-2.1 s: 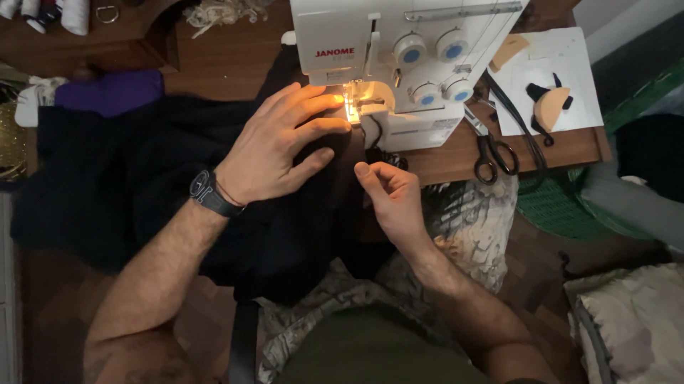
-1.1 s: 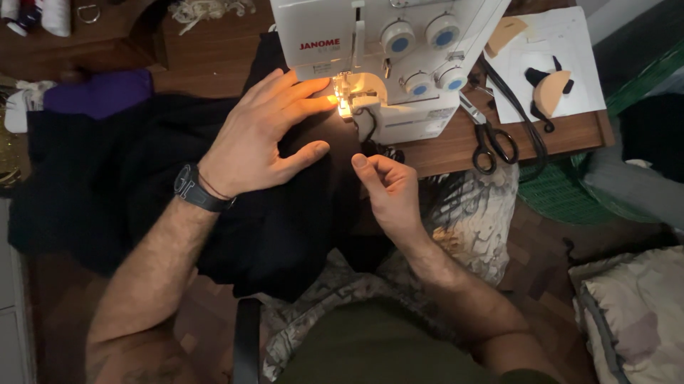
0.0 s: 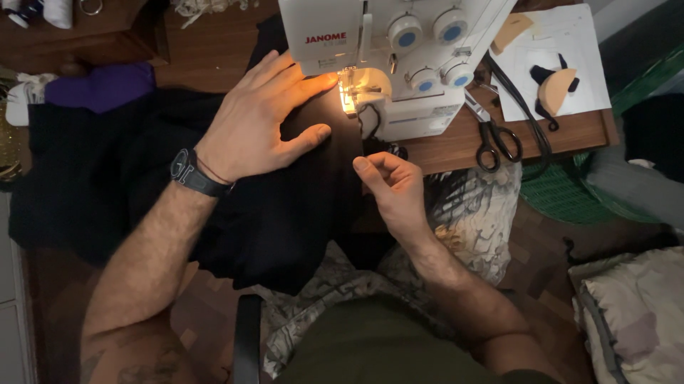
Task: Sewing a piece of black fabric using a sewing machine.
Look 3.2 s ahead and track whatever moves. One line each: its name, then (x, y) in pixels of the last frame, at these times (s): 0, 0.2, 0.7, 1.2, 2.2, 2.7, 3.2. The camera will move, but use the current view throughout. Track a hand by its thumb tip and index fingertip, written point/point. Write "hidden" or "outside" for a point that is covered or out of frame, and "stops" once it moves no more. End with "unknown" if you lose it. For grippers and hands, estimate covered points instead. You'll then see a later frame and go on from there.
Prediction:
black fabric: (182, 133) (182, 131) (183, 150) (218, 139) (195, 170) (201, 171) (195, 167)
left hand: (323, 133)/(328, 77) (323, 129)/(328, 77) (312, 127)/(300, 85) (292, 187)/(264, 167) (346, 225)/(333, 207) (325, 211)/(321, 206) (324, 223)/(326, 219)
right hand: (360, 162)/(355, 172) (360, 163)/(355, 171) (354, 177)/(349, 177) (360, 169)/(359, 169) (373, 172)/(358, 170) (361, 182)/(351, 173) (357, 192)/(349, 181)

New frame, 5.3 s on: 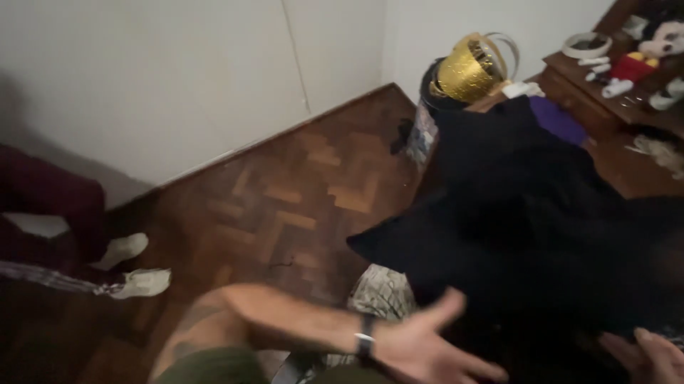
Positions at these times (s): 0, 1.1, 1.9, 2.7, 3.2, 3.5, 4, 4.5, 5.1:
black fabric: (534, 229) (539, 226) (469, 256) (514, 272) (513, 259) (524, 249) (528, 285) (519, 288) (521, 295)
left hand: (428, 280)/(480, 366) (321, 288)/(406, 338) outside (442, 339)/(430, 319) (519, 349)/(568, 364) (549, 366)/(591, 363) (626, 349)/(641, 365) (620, 358)/(629, 363) (629, 366)/(647, 367)
right hand: (641, 329)/(632, 331) (678, 331)/(668, 324) outside outside outside (544, 378)/(546, 381) (556, 383)/(560, 383) outside outside

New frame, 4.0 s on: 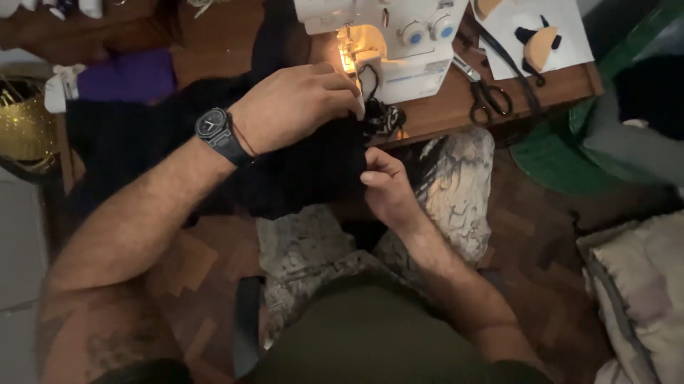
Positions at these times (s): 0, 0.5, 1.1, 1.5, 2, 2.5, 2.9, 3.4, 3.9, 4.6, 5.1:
black fabric: (256, 171) (263, 175) (269, 178) (214, 142) (241, 151) (233, 159) (231, 156) (217, 147) (217, 141) (215, 137) (214, 144)
left hand: (339, 115)/(357, 109) (346, 124)/(354, 117) (356, 120)/(360, 104) (349, 150)/(354, 124) (343, 193)/(357, 176) (350, 198)/(364, 181) (344, 202)/(339, 156) (333, 146)/(342, 113) stops
right hand: (363, 178)/(364, 173) (373, 191)/(375, 186) (371, 190)/(373, 188) (372, 194)/(375, 192) (371, 179)/(364, 177) (356, 144)/(358, 166) (367, 143)/(359, 163) (365, 153)/(366, 164) (365, 153)/(366, 166) (370, 151)/(370, 168) (370, 148)/(366, 162)

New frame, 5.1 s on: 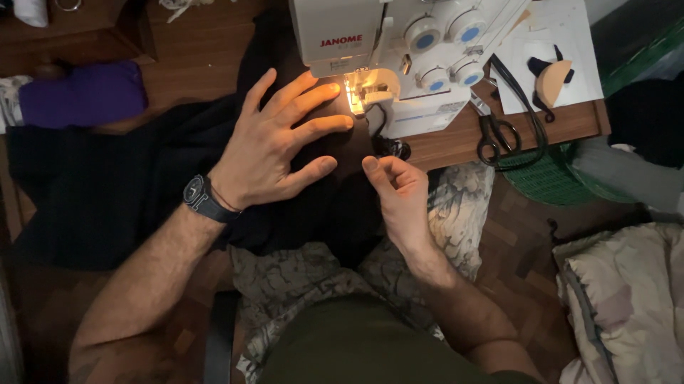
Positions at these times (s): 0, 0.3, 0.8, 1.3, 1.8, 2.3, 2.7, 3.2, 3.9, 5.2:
black fabric: (195, 158) (196, 157) (197, 158) (197, 156) (190, 157) (226, 184) (236, 193) (223, 200) (189, 208) (191, 211)
left hand: (334, 163)/(344, 124) (334, 161)/(344, 123) (333, 162)/(337, 117) (331, 158)/(335, 113) (325, 156)/(328, 106) (267, 236)/(212, 208) (209, 189)/(179, 178) (184, 109)/(150, 78) (359, 226)/(365, 217) (366, 251)/(379, 238)
right hand: (371, 162)/(365, 176) (371, 161)/(367, 177) (370, 164)/(365, 177) (370, 168)/(364, 178) (372, 167)/(367, 184) (402, 161)/(387, 176) (383, 181)/(381, 177) (381, 180)/(380, 182) (384, 192)/(382, 199) (375, 207)/(373, 224)

